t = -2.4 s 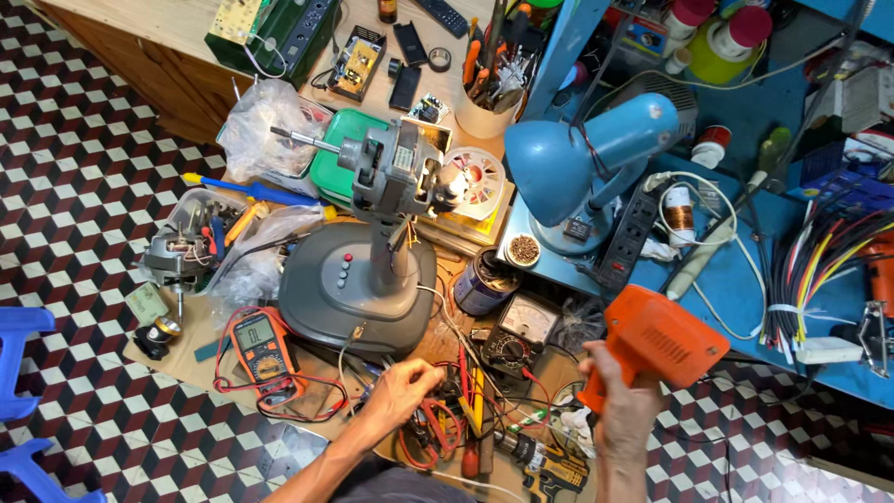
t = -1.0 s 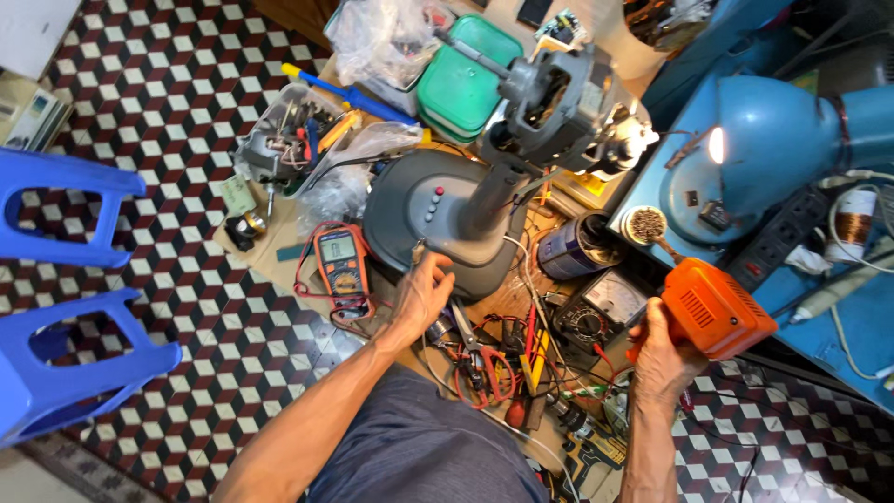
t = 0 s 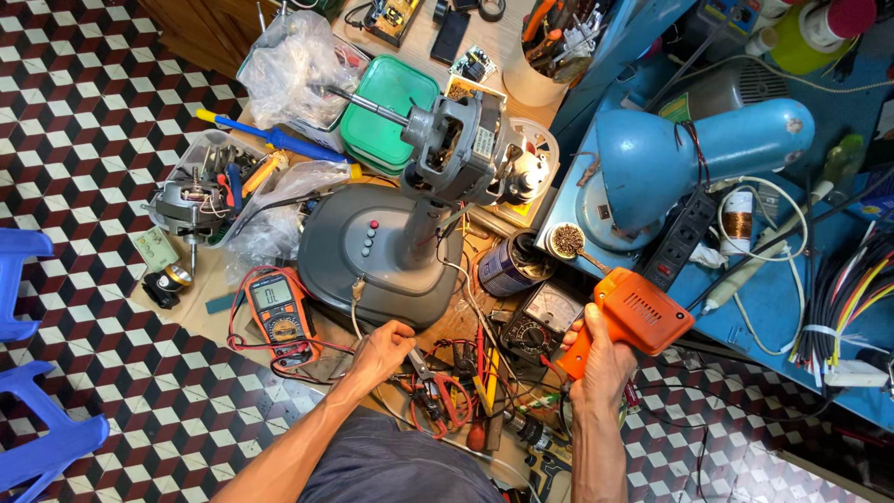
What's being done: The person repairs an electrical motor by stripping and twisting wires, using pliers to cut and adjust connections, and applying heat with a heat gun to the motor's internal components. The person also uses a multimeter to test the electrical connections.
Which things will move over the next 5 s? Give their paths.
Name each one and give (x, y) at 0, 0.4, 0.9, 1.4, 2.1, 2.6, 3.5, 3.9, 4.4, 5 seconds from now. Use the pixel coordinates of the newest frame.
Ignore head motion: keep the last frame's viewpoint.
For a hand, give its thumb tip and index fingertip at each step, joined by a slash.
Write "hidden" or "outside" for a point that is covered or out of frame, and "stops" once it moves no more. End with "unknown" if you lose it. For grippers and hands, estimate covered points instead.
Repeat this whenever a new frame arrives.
orange soldering gun: (631, 314) (628, 316) (633, 309) (617, 346) (576, 420) (619, 431) (617, 364) (604, 387) (614, 417) (620, 440)
blue spool of solder wire: (393, 358) (393, 358) (393, 358) (393, 358) (366, 373) (364, 387) (386, 356) (386, 356) (388, 354) (386, 307)
white power cord with plug: (391, 412) (391, 412) (391, 412) (391, 412) (391, 412) (368, 369) (400, 415) stops
left hand: (414, 341)/(408, 332) (416, 350)/(413, 343) (366, 375)/(365, 374) (359, 354)/(364, 359) (353, 393)/(350, 386) (387, 392)/(383, 389) (388, 250)/(403, 248) (369, 370)/(371, 357) (388, 356)/(385, 336) (386, 307)/(383, 281)
right hand: (591, 307)/(592, 305) (585, 312)/(597, 307) (592, 308)/(597, 309) (569, 345)/(591, 333) (539, 406)/(561, 383) (561, 423)/(594, 396) (545, 361)/(568, 344) (544, 382)/(575, 362) (555, 410)/(589, 391) (563, 430)/(591, 411)

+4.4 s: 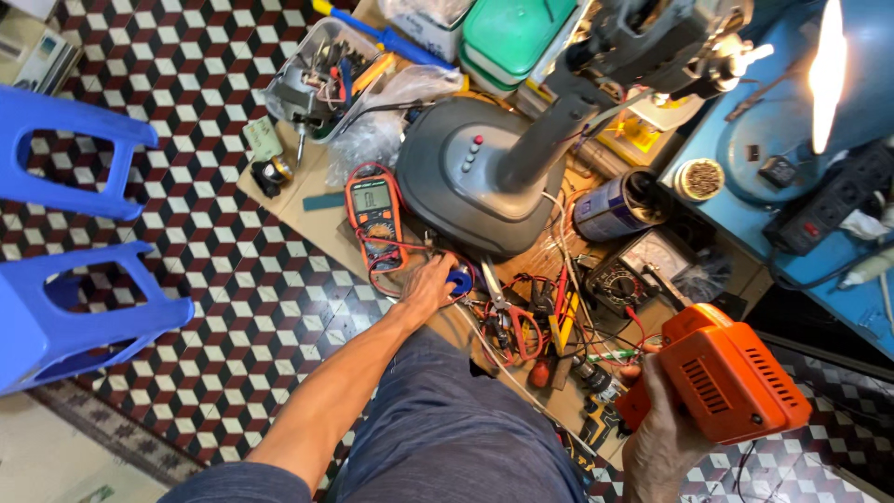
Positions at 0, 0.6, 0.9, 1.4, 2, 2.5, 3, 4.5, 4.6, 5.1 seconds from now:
orange soldering gun: (722, 377) (721, 404) (718, 422) (718, 402) (705, 340) (743, 295) (708, 273) (690, 259) stops
blue spool of solder wire: (458, 282) (475, 227) (482, 199) (495, 187) (500, 183) (610, 199) (571, 202) hidden hidden hidden
left hand: (453, 287)/(453, 266) (468, 231)/(466, 205) (482, 198)/(477, 182) (523, 218)/(526, 193) (557, 208)/(559, 201) (586, 171)/(583, 169) (581, 156)/(578, 163) (584, 151)/(583, 155) stops
right hand: (650, 359)/(693, 347) (654, 382)/(689, 369) (659, 391)/(713, 388) (658, 373)/(696, 366) (637, 325)/(667, 311) (663, 282)/(694, 263) (633, 266)/(649, 257) (618, 255)/(634, 246) stops

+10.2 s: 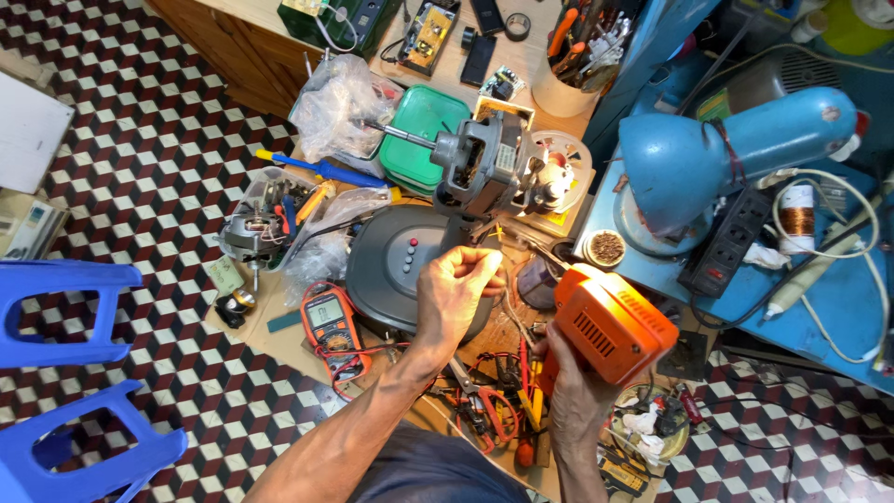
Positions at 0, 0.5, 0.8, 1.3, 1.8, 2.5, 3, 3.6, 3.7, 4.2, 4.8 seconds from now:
orange soldering gun: (610, 324) (663, 326) (665, 318) (665, 317) (664, 357) (601, 319) (599, 317) (591, 315) stops
small round tub of soldering flux: (603, 249) (603, 249) (603, 249) (601, 243) (513, 308) (498, 244) stops
left hand: (492, 258)/(495, 256) (527, 327)/(529, 328) (540, 324)/(532, 294) (596, 265)/(591, 222) (522, 339)/(495, 287) (516, 266)/(493, 240) (511, 268)/(484, 238) (510, 269)/(483, 235) (511, 269)/(483, 234) (483, 258)/(480, 232) (484, 261)/(483, 236)
right hand: (552, 332)/(567, 318) (623, 318)/(627, 317) (622, 311)/(624, 311) (621, 311)/(634, 306) (606, 351)/(632, 331) (546, 331)/(548, 324) (546, 329)/(547, 321) (539, 328)/(539, 321) stops

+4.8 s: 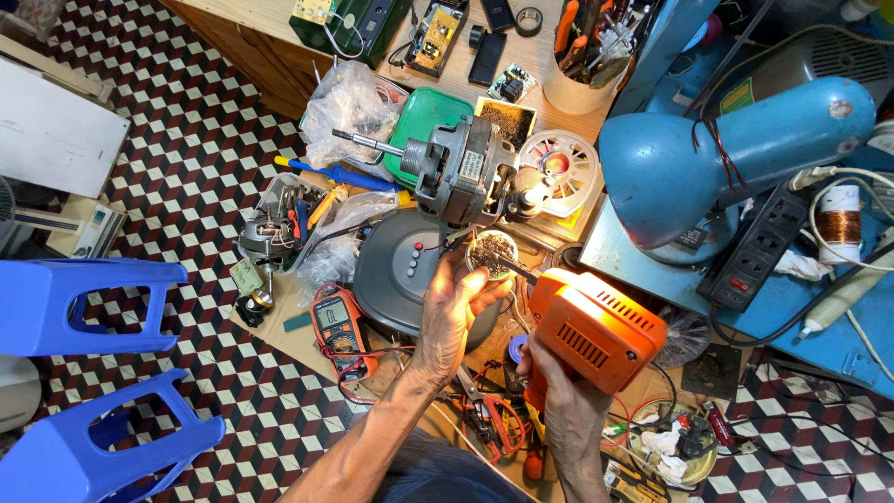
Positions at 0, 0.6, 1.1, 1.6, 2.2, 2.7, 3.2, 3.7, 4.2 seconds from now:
orange soldering gun: (592, 331) (592, 329) (592, 329) (590, 329) (591, 330) (591, 331) (591, 333) (605, 356) (766, 461)
small round tub of soldering flux: (492, 256) (493, 255) (493, 255) (492, 255) (493, 255) (493, 255) (493, 259) (514, 282) (525, 324)
left hand: (479, 273)/(481, 246) (479, 271)/(482, 247) (479, 272)/(482, 245) (478, 271)/(481, 246) (477, 272)/(482, 246) (478, 273)/(480, 245) (478, 274)/(479, 246) (493, 298)/(496, 268) (516, 329)/(511, 307)
right hand: (535, 345)/(535, 337) (534, 342)/(536, 335) (536, 342)/(538, 335) (535, 343)/(535, 337) (534, 344)/(534, 338) (535, 344)/(533, 338) (535, 347)/(537, 337) (549, 371)/(540, 363) (735, 445)/(718, 432)

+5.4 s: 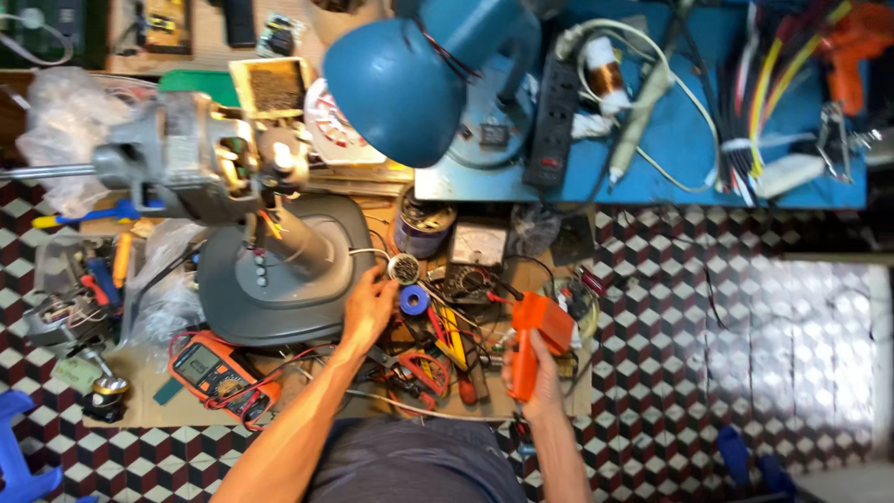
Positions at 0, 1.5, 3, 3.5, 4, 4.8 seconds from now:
orange soldering gun: (539, 333) (544, 402) (515, 452) stops
left hand: (395, 283)/(382, 268) (374, 370)/(369, 346) (252, 260)/(252, 242) (278, 245)/(261, 242) (264, 246)/(265, 226) (261, 254)/(269, 237)
right hand: (535, 334)/(513, 344) (500, 384)/(512, 386) (302, 237)/(293, 231) (314, 233)/(292, 231) (312, 240)/(293, 239) (302, 249)/(285, 235)

